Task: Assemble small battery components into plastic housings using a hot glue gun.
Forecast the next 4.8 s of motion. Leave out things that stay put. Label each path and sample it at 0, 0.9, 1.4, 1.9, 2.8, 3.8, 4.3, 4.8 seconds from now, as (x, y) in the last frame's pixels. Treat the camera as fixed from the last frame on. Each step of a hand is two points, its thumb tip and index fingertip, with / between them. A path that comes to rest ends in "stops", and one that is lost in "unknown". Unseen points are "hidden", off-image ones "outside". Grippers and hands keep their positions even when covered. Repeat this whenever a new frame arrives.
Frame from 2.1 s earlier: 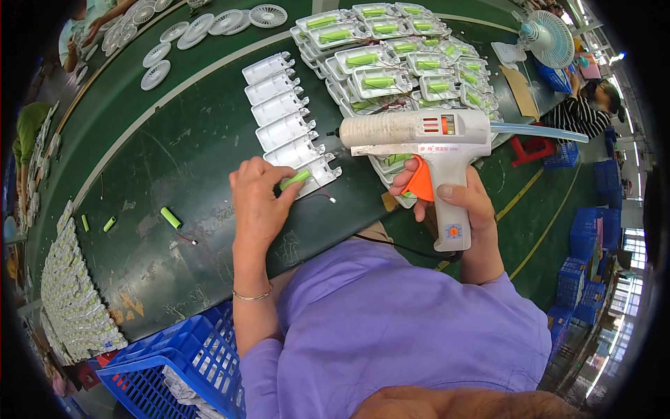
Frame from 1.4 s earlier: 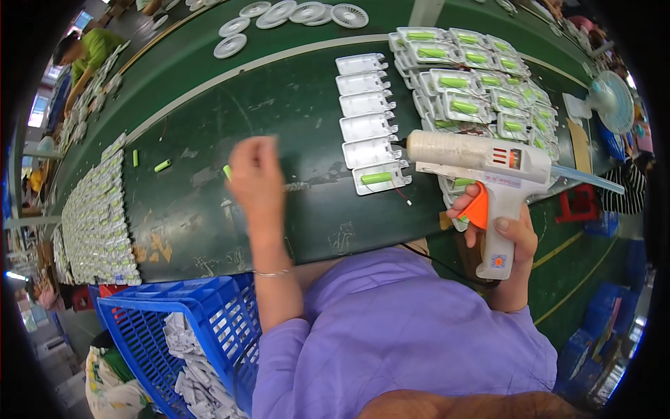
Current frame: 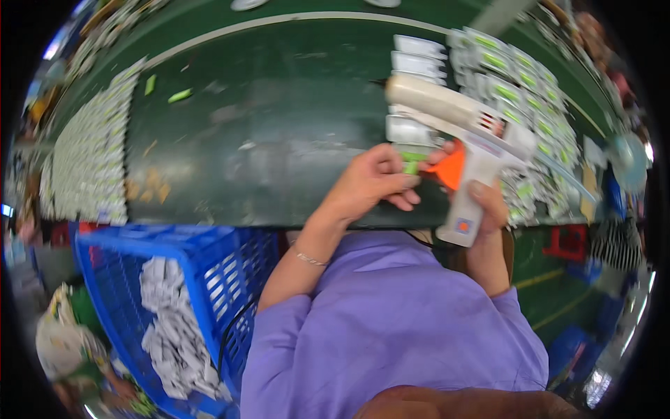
white hot glue gun with orange trigger: (479, 138) (501, 147) (479, 146) (509, 154) (531, 160) (485, 116) (523, 121) (529, 123)
green battery with wires: (410, 167) (398, 162) (354, 135) (409, 132) stops
green battery with wires: hidden hidden hidden (258, 62) (241, 72) (334, 52) (415, 104) (415, 105)
left hand: (410, 178)/(401, 173) (395, 164)/(394, 149) (350, 142)/(344, 131) (405, 135)/(403, 122) (229, 71)/(240, 63) (334, 64)/(328, 50) (412, 109)/(411, 100) (363, 68)/(360, 62)
right hand: (478, 187)/(447, 142) (499, 190)/(470, 155) (472, 186)/(458, 171) (504, 190)/(482, 166) (532, 202)/(505, 166) (480, 150)/(466, 141) (517, 152)/(495, 133) (534, 156)/(506, 131)

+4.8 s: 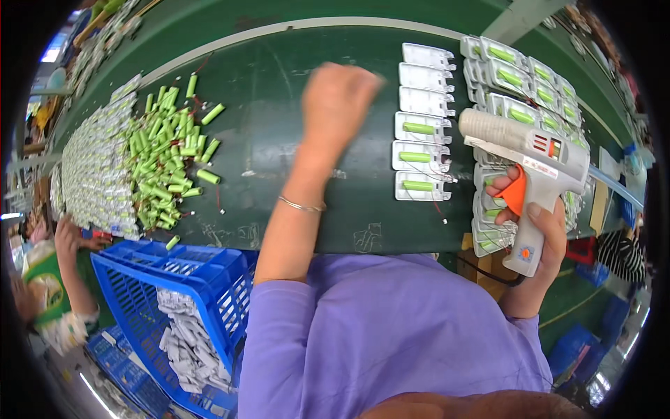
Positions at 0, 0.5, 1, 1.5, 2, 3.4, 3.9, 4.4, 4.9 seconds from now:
white hot glue gun with orange trigger: (540, 162) (535, 167) (536, 170) (537, 173) (509, 131) (547, 144) (541, 144) (526, 116) (507, 95)
green battery with wires: hidden hidden hidden hidden (221, 53) (425, 98) stops
green battery with wires: hidden hidden hidden hidden hidden hidden (217, 105) (248, 124) (251, 132)
green battery with wires: (213, 113) (199, 79) (227, 60) stops
left hand: (361, 86)/(357, 78) (203, 79)/(194, 84) (199, 53)/(196, 62) (208, 104)/(199, 107) (220, 52)/(212, 48) (401, 97)/(397, 89) (205, 101)/(200, 101) (237, 128)/(239, 114) (251, 131)/(230, 121)
right hand: (539, 205)/(514, 165) (534, 214)/(511, 171) (533, 217)/(510, 174) (533, 220)/(508, 175) (506, 174)/(484, 148) (542, 188)/(519, 148) (539, 191)/(514, 150) (527, 161)/(501, 131) (507, 135)/(484, 111)

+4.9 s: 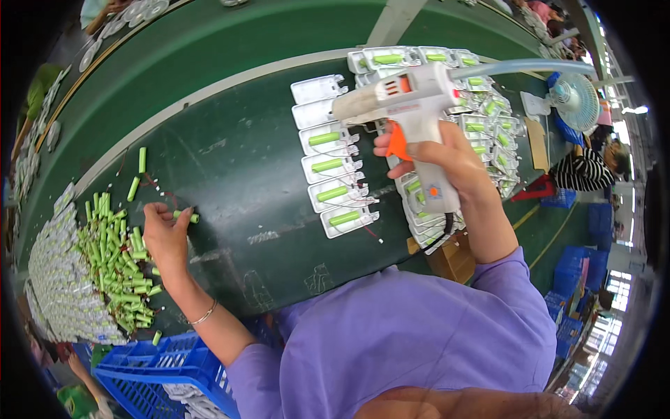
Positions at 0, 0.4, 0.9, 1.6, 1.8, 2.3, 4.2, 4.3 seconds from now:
white hot glue gun with orange trigger: (406, 104) (371, 92) (394, 93) (437, 95) (444, 99) (418, 91) (446, 83) (447, 83)
green battery with wires: (186, 216) (194, 201) (255, 124) (320, 111) stops
green battery with wires: (133, 189) (133, 189) (133, 189) (133, 189) (133, 189) (143, 199) (157, 195) (157, 198)
green battery with wires: (142, 159) (142, 159) (142, 159) (142, 159) (142, 159) (142, 159) (201, 163) (204, 164)
left hand: (187, 210)/(166, 207) (196, 203)/(186, 205) (254, 134)/(250, 122) (314, 118)/(309, 112) (222, 110)/(218, 107) (141, 199)/(137, 193) (161, 202)/(156, 200) (162, 200)/(158, 198)
right hand: (414, 146)/(388, 127) (375, 132)/(360, 124) (393, 131)/(379, 123) (445, 136)/(415, 115) (455, 138)/(428, 116) (426, 131)/(400, 113) (452, 127)/(418, 104) (455, 131)/(420, 107)

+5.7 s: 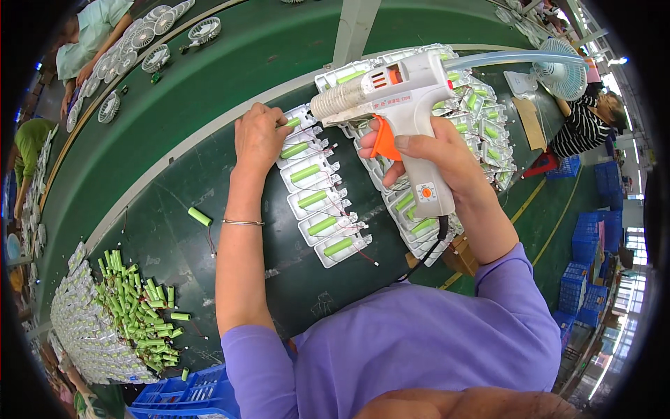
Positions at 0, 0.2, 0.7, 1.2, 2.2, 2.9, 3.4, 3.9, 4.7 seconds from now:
white hot glue gun with orange trigger: (396, 96) (380, 99) (350, 97) (349, 97) (355, 99) (365, 125) (359, 118) (384, 138) (378, 147)
left hand: (288, 132)/(282, 124) (286, 130)/(280, 121) (278, 134)/(277, 126) (278, 135)/(281, 127) (278, 134)/(280, 125) (280, 162)/(286, 150) (282, 162)/(287, 150) (271, 165)/(274, 151) (287, 189)/(294, 172)
right hand: (399, 141)/(376, 129) (386, 140)/(361, 126) (349, 136)/(344, 131) (351, 135)/(347, 133) (362, 137)/(348, 129) (370, 165)/(360, 158) (365, 159)/(354, 152) (395, 185)/(372, 167) (385, 188)/(373, 179)

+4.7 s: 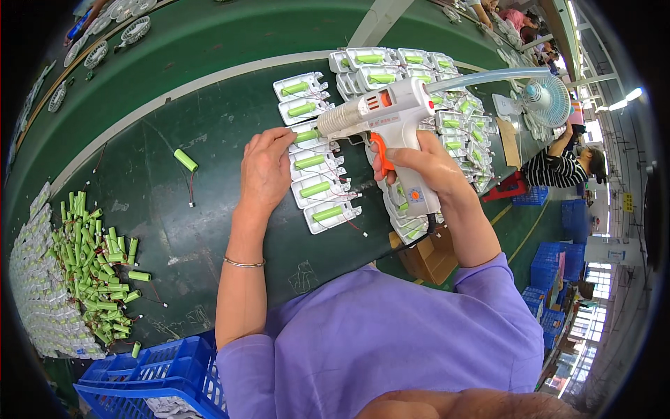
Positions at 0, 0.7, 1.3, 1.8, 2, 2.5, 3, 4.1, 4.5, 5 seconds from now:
white hot glue gun with orange trigger: (387, 117) (406, 149) (395, 148) (391, 149) (416, 159) (405, 188) (404, 178) (419, 216) (417, 209) (462, 207)
left hand: (281, 151)/(292, 135) (281, 166)/(291, 148) (288, 174)/(298, 160) (293, 174)/(302, 158) (289, 176)/(296, 158) (295, 203)/(303, 188) (295, 204)/(302, 188) (315, 238)/(318, 215) (314, 236)/(316, 215) (284, 173)/(284, 151)
right hand: (389, 155)/(375, 149) (415, 191)/(387, 170) (398, 190)/(383, 179) (398, 189)/(377, 175) (421, 203)/(394, 181) (409, 230)/(392, 212) (406, 219)/(389, 204) (421, 255)/(408, 239) (419, 248)/(402, 231) (466, 249)/(435, 217)

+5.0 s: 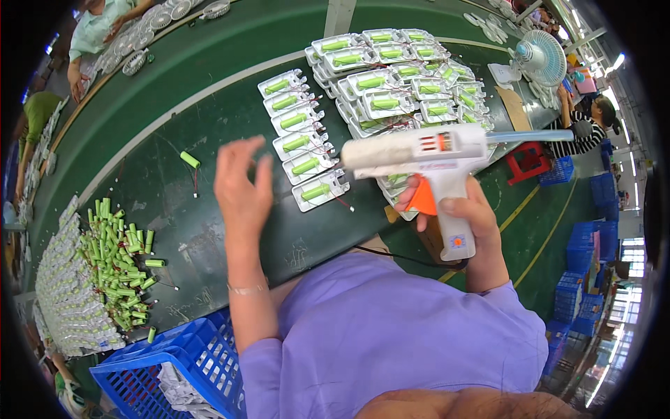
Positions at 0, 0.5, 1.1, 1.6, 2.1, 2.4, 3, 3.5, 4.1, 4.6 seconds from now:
white hot glue gun with orange trigger: (438, 160) (506, 170) (508, 167) (514, 172) (504, 167) (509, 167) (515, 175) (503, 164) (506, 165) (474, 178)
green battery with wires: (315, 192) (315, 192) (315, 192) (315, 192) (315, 192) (315, 192) (315, 192) (300, 199) (363, 114) (351, 128)
green battery with wires: (306, 166) (306, 166) (306, 166) (306, 166) (306, 166) (301, 168) (292, 172) (286, 176) (351, 84) (342, 106)
green battery with wires: (296, 144) (296, 144) (296, 144) (296, 144) (273, 152) (302, 155) (371, 179) stops
green battery with wires: (293, 120) (293, 120) (293, 120) (293, 120) (268, 129) (295, 124) (368, 151) stops
green battery with wires: (285, 103) (271, 112) (302, 58) (321, 65) stops
green battery with wires: (277, 86) (268, 92) (308, 36) (330, 43) stops
pair of white plastic housings: (283, 94) (276, 99) (317, 44) (335, 51) stops
pair of white plastic housings: (296, 132) (296, 132) (296, 132) (296, 132) (275, 139) (304, 138) (370, 165) stops
pair of white plastic housings: (312, 179) (312, 179) (312, 179) (312, 179) (312, 179) (312, 179) (312, 179) (299, 185) (362, 99) (347, 117)
left hand: (268, 161)/(264, 141) (265, 104)/(261, 101) (303, 45)/(295, 43) (274, 112)/(275, 96) (267, 141)/(263, 138) (305, 140)/(302, 134) (345, 145)/(349, 127) (294, 191)/(290, 185) (362, 96)/(356, 92) (180, 136)/(171, 126)
right hand: (448, 203)/(414, 177) (510, 205)/(480, 171) (511, 198)/(484, 166) (514, 199)/(489, 169) (508, 199)/(480, 168) (510, 196)/(482, 167) (514, 202)/(491, 170) (505, 193)/(478, 164) (509, 193)/(481, 165) (476, 215)/(447, 184)

